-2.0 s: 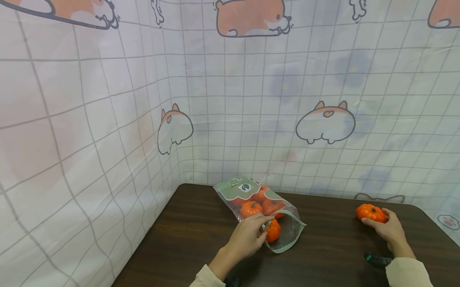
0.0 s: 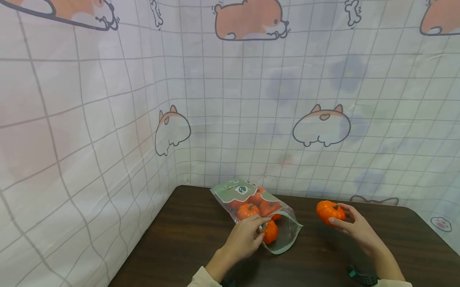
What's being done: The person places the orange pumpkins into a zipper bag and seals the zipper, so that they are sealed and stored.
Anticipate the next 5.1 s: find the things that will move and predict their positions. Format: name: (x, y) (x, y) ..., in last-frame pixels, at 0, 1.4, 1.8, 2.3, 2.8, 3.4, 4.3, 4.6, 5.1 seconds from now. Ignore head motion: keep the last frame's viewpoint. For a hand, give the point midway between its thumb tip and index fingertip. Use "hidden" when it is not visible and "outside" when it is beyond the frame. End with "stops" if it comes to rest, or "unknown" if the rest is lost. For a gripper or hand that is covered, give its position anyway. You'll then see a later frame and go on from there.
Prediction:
small orange pumpkin: (331, 213) (298, 220) (292, 227) (291, 236) (291, 237) (291, 231) (285, 232) (282, 232) (279, 229)
right hand: (329, 209) (298, 214) (293, 222) (288, 229) (290, 231) (291, 228) (285, 230) (283, 230) (279, 225)

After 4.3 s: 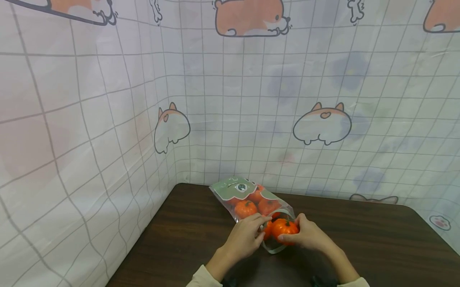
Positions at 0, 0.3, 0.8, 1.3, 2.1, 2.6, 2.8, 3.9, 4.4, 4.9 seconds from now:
small orange pumpkin: (285, 230) (282, 231) (278, 228) (280, 226) (284, 229) (283, 226) (283, 225) (277, 214) stops
right hand: (285, 229) (283, 229) (279, 223) (278, 220) (282, 225) (286, 225) (285, 226) (278, 226) (280, 221) (282, 210)

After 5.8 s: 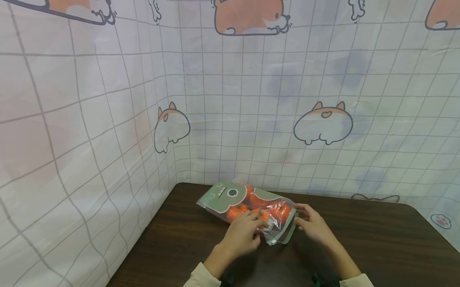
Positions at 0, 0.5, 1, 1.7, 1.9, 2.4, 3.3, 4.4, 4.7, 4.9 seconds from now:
left hand: (260, 227) (266, 236) (272, 240) (274, 234) (274, 232) (270, 228) (269, 230) (267, 227) (266, 224) (264, 222)
right hand: (291, 209) (294, 211) (295, 212) (289, 223) (285, 227) (280, 234) (281, 233) (283, 231) stops

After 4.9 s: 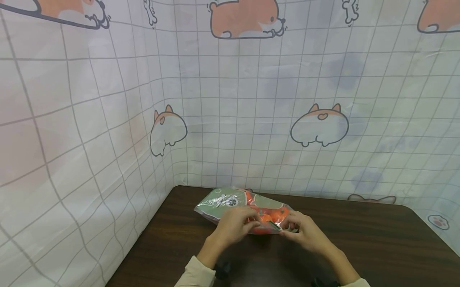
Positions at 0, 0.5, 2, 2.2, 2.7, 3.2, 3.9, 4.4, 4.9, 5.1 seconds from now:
left hand: (259, 221) (254, 217) (245, 209) (244, 208) (241, 206) (239, 204) (236, 202) (234, 201) stops
right hand: (279, 229) (280, 227) (285, 226) (287, 225) (288, 225) (291, 224) (294, 223) (296, 223) (300, 222) (301, 222)

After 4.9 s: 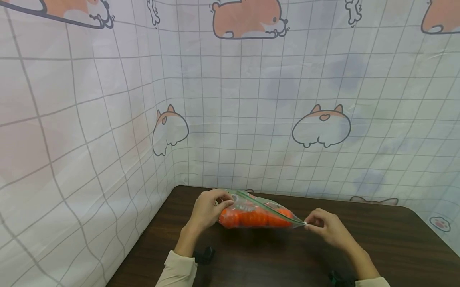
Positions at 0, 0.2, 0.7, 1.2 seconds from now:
left hand: (233, 200) (233, 200) (233, 201) (240, 209)

